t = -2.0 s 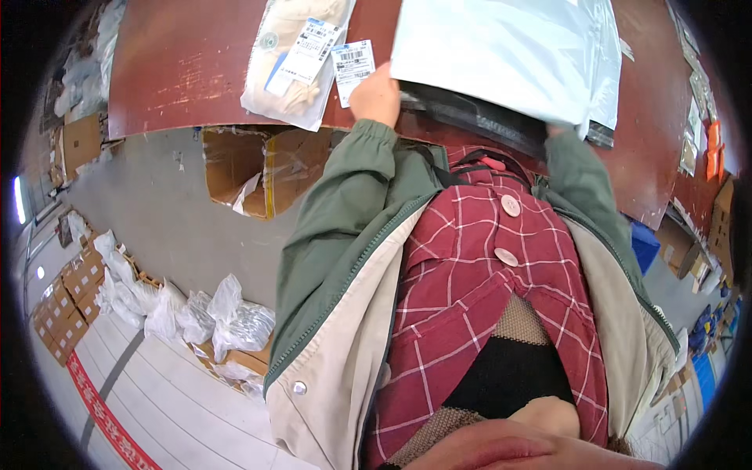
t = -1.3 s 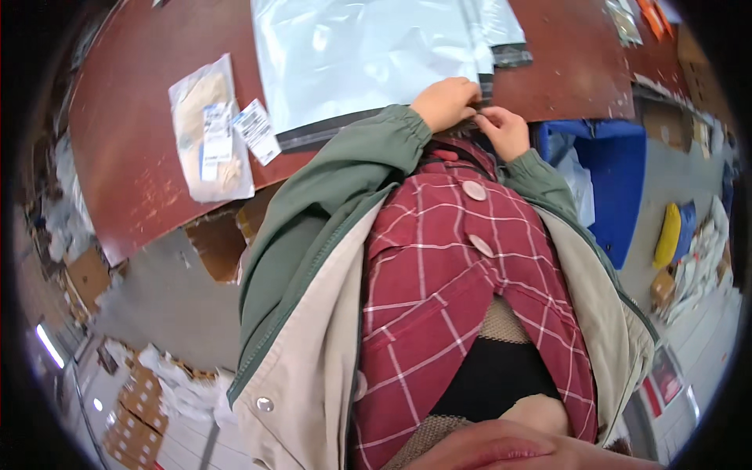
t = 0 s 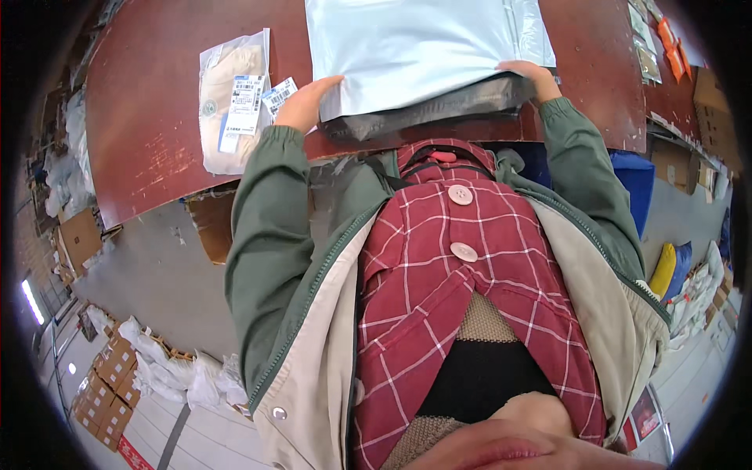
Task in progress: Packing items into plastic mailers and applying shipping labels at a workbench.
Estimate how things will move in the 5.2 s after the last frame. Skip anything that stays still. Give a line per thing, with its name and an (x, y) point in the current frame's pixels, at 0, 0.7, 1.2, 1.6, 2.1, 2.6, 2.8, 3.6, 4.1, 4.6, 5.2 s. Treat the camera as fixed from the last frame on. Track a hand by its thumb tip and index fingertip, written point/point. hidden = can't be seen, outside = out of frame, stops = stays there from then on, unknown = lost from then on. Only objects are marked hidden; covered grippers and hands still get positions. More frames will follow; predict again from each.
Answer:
pale blue plastic mailer: (411, 49) (423, 50) (402, 51) (413, 45) (413, 45) (413, 45) (422, 58) (422, 47) (650, 182) (601, 216) hidden
white shipping label: (280, 96) (280, 96) (280, 96) (267, 95) (367, 47) (411, 104) (347, 65) (380, 64) (652, 172) hidden hidden
beige garment in clear bag: (233, 103) (233, 103) (233, 103) (233, 103) (233, 103) (233, 103) (233, 103) (233, 103) (233, 103) (233, 103) (450, 73)
white shipping label: (244, 105) (244, 105) (244, 105) (244, 105) (244, 105) (244, 105) (244, 105) (244, 105) (263, 107) (224, 110) (373, 110)
left hand: (319, 95)/(336, 78) (331, 102)/(325, 117) (336, 109)/(325, 94) (284, 110)/(273, 118) (378, 78)/(375, 83) (394, 97)/(394, 99) (298, 85)/(313, 82) (411, 84)/(393, 38) (265, 109)/(246, 107) (222, 107)/(217, 107) (374, 113)/(373, 100)
right hand: (518, 74)/(503, 63) (521, 84)/(523, 93) (491, 90)/(492, 69) (463, 88)/(459, 75) (425, 103)/(422, 103) (430, 110)/(431, 106) (550, 114)/(526, 89) (499, 96)/(490, 117) (702, 276)/(704, 249) (562, 137)/(558, 126) (520, 78)/(534, 60)

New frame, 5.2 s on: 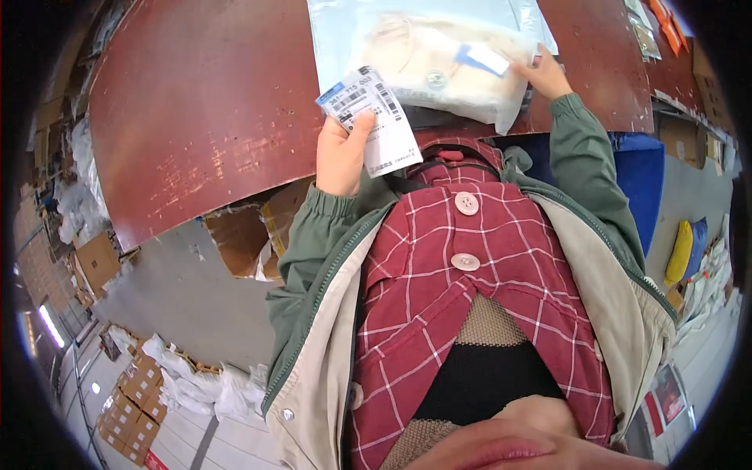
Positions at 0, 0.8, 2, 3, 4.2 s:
beige garment in clear bag: (444, 68) (442, 85) (438, 77) (441, 137) hidden
white shipping label: (370, 120) (349, 105) (293, 119) stops
pale blue plastic mailer: (411, 23) (411, 23) (383, 49) (419, 12) (380, 73)
left hand: (374, 117)/(372, 104) (356, 130)/(366, 130) (362, 123)/(349, 111) (370, 54)/(374, 49) (308, 140)/(286, 117)
right hand: (514, 65)/(525, 45) (431, 52)/(426, 48) (465, 66)/(467, 45) (481, 110)/(472, 91) (456, 143)/(455, 135)

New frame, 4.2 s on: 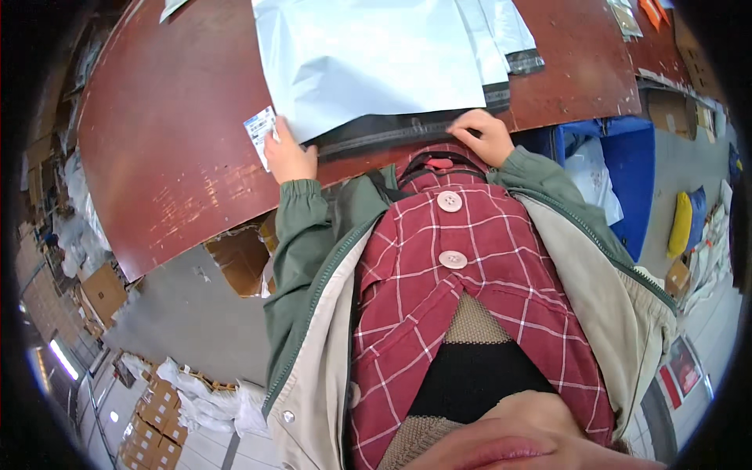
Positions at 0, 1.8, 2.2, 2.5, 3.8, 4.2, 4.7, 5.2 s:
white shipping label: (261, 134) (261, 134) (261, 134) (261, 134) (345, 87) (390, 113) (340, 60) (347, 60)
pale blue plastic mailer: (374, 68) (389, 70) (393, 59) (385, 58) (386, 56) (386, 56) (386, 56) (392, 26)
curled white label backing: hidden hidden hidden hidden hidden hidden (518, 107) (539, 129)
left hand: (308, 141)/(284, 120) (307, 137)/(331, 113) (307, 109)/(309, 109) (303, 110)/(295, 101) (360, 98)/(341, 88) (385, 106)/(384, 106) (373, 88)/(359, 76) (378, 77)/(338, 38)
right hand: (459, 132)/(457, 124) (496, 76)/(474, 68) (491, 51)/(493, 55) (486, 52)/(486, 31) (399, 116)/(397, 115) (405, 114)/(405, 110) (531, 118)/(531, 121) (469, 3)/(487, 2)

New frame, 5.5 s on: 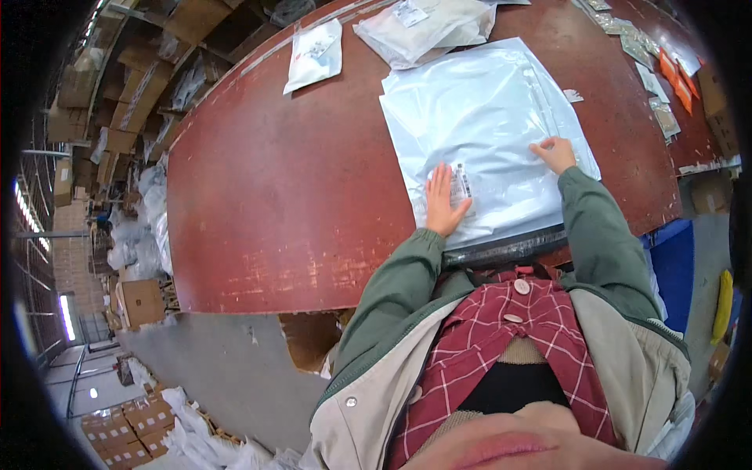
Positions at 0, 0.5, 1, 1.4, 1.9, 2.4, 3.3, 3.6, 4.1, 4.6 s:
white shipping label: (456, 188) (572, 162) hidden hidden hidden hidden hidden hidden hidden hidden
pale blue plastic mailer: (482, 147) (603, 122) (660, 312) (621, 254) stops
white packet with orange logo: (314, 55) (314, 55) (314, 55) (305, 55) (350, 146) (408, 244) (477, 163) (491, 167) (491, 166) (559, 164)
white shipping label: (317, 45) (317, 45) (317, 45) (310, 40) (358, 127) (419, 227) (515, 198) (404, 200) (385, 213) (379, 216)
pale blue plastic mailer: hidden (475, 139) (475, 139) (475, 139) (475, 139) (475, 139) (475, 139) (475, 139) (475, 139) (469, 169)
curled white label backing: (587, 244) (600, 260) stops
left hand: (469, 202)/(446, 167) (425, 165)/(423, 151) (344, 102)/(334, 98) (327, 74)/(331, 75) (378, 214)/(389, 220) (382, 242)/(356, 249) (476, 225)/(485, 223) (405, 212)/(402, 209) (402, 237)/(386, 228) (474, 206)/(480, 193)
right hand: (531, 145)/(545, 149) (679, 179)/(668, 170) (653, 362)/(653, 367) (646, 327)/(649, 323) (559, 217)/(554, 208) (425, 237)/(435, 199) (516, 182)/(513, 177) (498, 182)/(487, 160) (505, 158)/(498, 107) (578, 147)/(567, 133)

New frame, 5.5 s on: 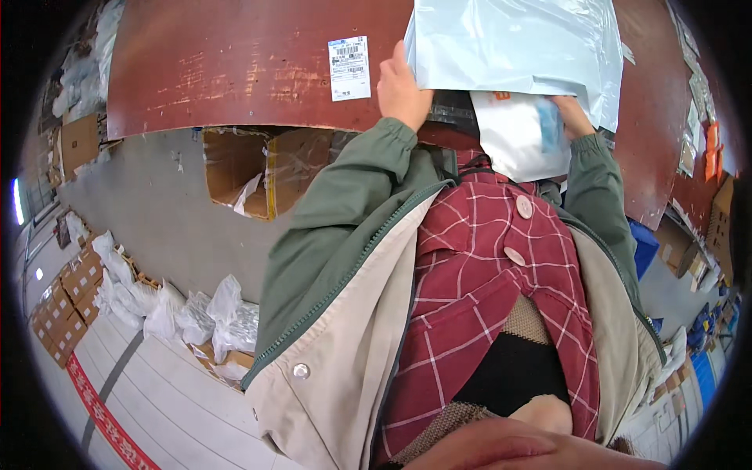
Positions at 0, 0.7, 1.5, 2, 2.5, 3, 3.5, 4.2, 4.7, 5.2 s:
white shipping label: (349, 68) (349, 68) (349, 68) (349, 68) (349, 68) (349, 68) (350, 66) (482, 57) (485, 67) (514, 91)
pale blue plastic mailer: (508, 45) (525, 67) (509, 75) (484, 64) (513, 68) (506, 73) (518, 74) stops
clear adhesive liner strip: hidden hidden (550, 138) (291, 177) hidden hidden hidden hidden hidden hidden
left hand: (420, 67)/(415, 48) (391, 80)/(387, 41) (538, 148)/(538, 139) (275, 210)/(273, 205) (369, 62)/(400, 58) (384, 88)/(373, 89) (342, 74)/(313, 66) (447, 78)/(442, 71) (449, 86)/(444, 76) (460, 84)/(451, 64)
right hand: (547, 91)/(538, 88) (523, 159)/(536, 142) (553, 122)/(537, 120) (558, 109)/(562, 96) (565, 110)/(548, 95) (563, 122)/(568, 127) (545, 107)/(557, 91) (498, 108)/(495, 102) (498, 112)/(494, 108) (495, 110)/(490, 109)

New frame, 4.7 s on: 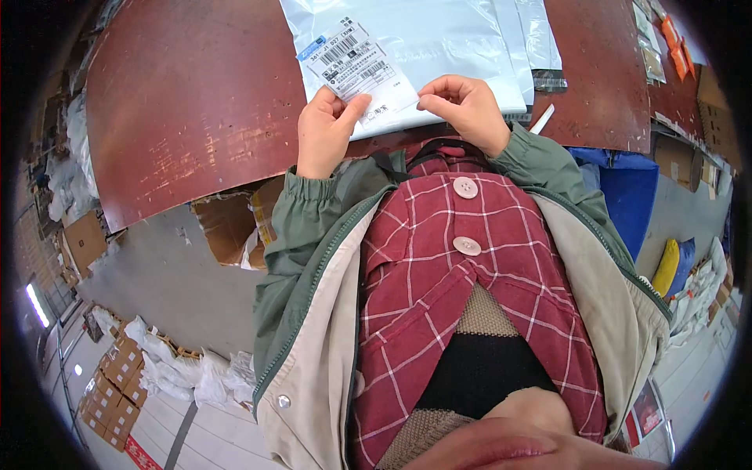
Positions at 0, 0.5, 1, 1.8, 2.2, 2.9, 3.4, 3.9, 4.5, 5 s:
white shipping label: (357, 73) (384, 85) (339, 72) (408, 72) hidden hidden hidden hidden hidden hidden
pale blue plastic mailer: (421, 56) (421, 56) (415, 70) (440, 49) (637, 135) hidden hidden hidden hidden (615, 287)
bundle of bagged garments: hidden hidden hidden hidden outside outside outside (276, 26) (298, 108) (305, 140)
left hand: (366, 97)/(360, 89) (375, 91)/(359, 75) (292, 89)/(300, 85) (408, 101)/(388, 42) (329, 67)/(309, 44) outside unknown
right hand: (422, 101)/(419, 98) (417, 101)/(414, 102) (535, 108)/(533, 111) (490, 54)/(496, 62) (649, 212)/(645, 211) outside unknown

